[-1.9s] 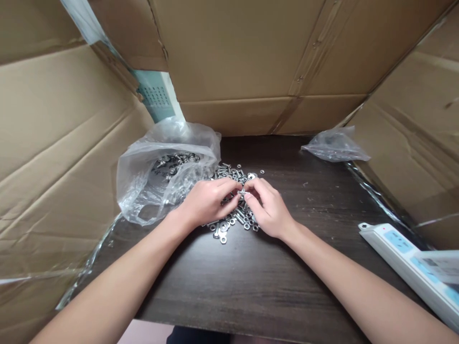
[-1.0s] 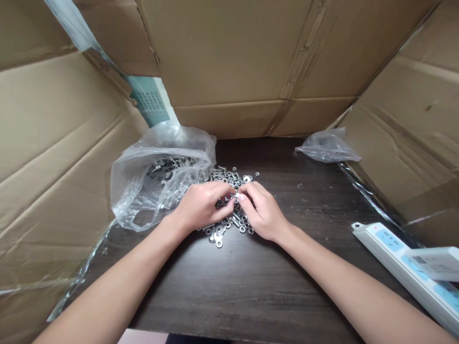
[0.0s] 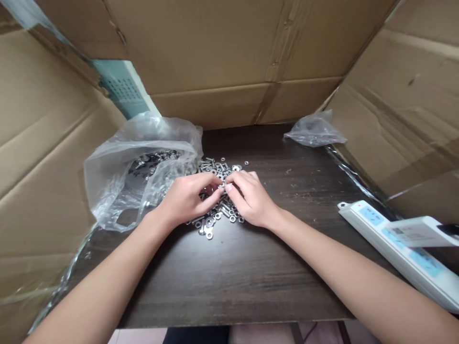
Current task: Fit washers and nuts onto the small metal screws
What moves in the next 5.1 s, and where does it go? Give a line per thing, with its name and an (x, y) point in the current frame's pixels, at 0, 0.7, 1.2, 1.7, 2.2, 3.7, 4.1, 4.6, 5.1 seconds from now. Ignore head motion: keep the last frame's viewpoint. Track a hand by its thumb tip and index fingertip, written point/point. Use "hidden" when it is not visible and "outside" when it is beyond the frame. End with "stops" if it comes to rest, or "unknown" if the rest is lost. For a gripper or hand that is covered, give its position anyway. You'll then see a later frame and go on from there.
left hand: (220, 191)/(220, 189) (221, 188)/(222, 185) (222, 188)/(221, 186) (224, 189)/(223, 186) (222, 188)/(224, 184) (219, 188)/(220, 186) (225, 190)/(223, 190) (222, 189)/(224, 185) (226, 187)/(229, 182)
right hand: (227, 186)/(227, 192) (229, 184)/(228, 190) (227, 185)/(227, 193) (229, 183)/(234, 195) (228, 184)/(234, 195) (226, 186)/(228, 193) (230, 180)/(240, 196) (230, 184)/(232, 194) (232, 179)/(240, 196)

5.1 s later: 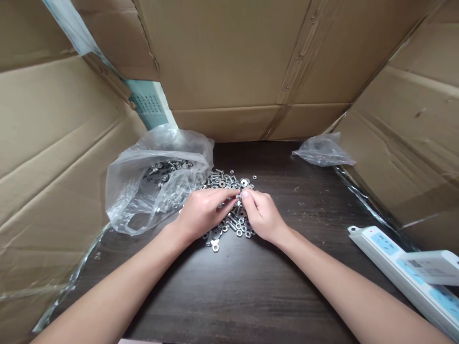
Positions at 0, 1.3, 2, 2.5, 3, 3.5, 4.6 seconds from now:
right hand: (242, 192)/(249, 209) (241, 195)/(249, 211) (241, 195)/(245, 208) (240, 195)/(243, 207) (240, 197)/(243, 209) (240, 196)/(241, 204) (242, 195)/(244, 208)

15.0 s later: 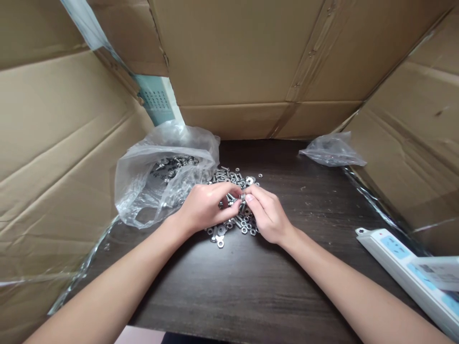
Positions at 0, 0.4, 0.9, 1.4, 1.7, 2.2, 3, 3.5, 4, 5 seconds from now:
left hand: (237, 200)/(238, 197) (237, 201)/(238, 197) (237, 200)/(239, 196) (236, 199)/(238, 195) (235, 197)/(237, 193) (241, 201)/(243, 197) (240, 200)/(245, 190) (237, 201)/(242, 193) (179, 151)/(182, 169) (182, 171)/(179, 169)
right hand: (247, 194)/(246, 205) (246, 194)/(247, 204) (246, 195)/(246, 201) (245, 194)/(245, 201) (244, 195)/(243, 197) (248, 190)/(253, 205) (246, 192)/(249, 207) (247, 195)/(253, 209) (249, 190)/(268, 211) (246, 190)/(265, 210)

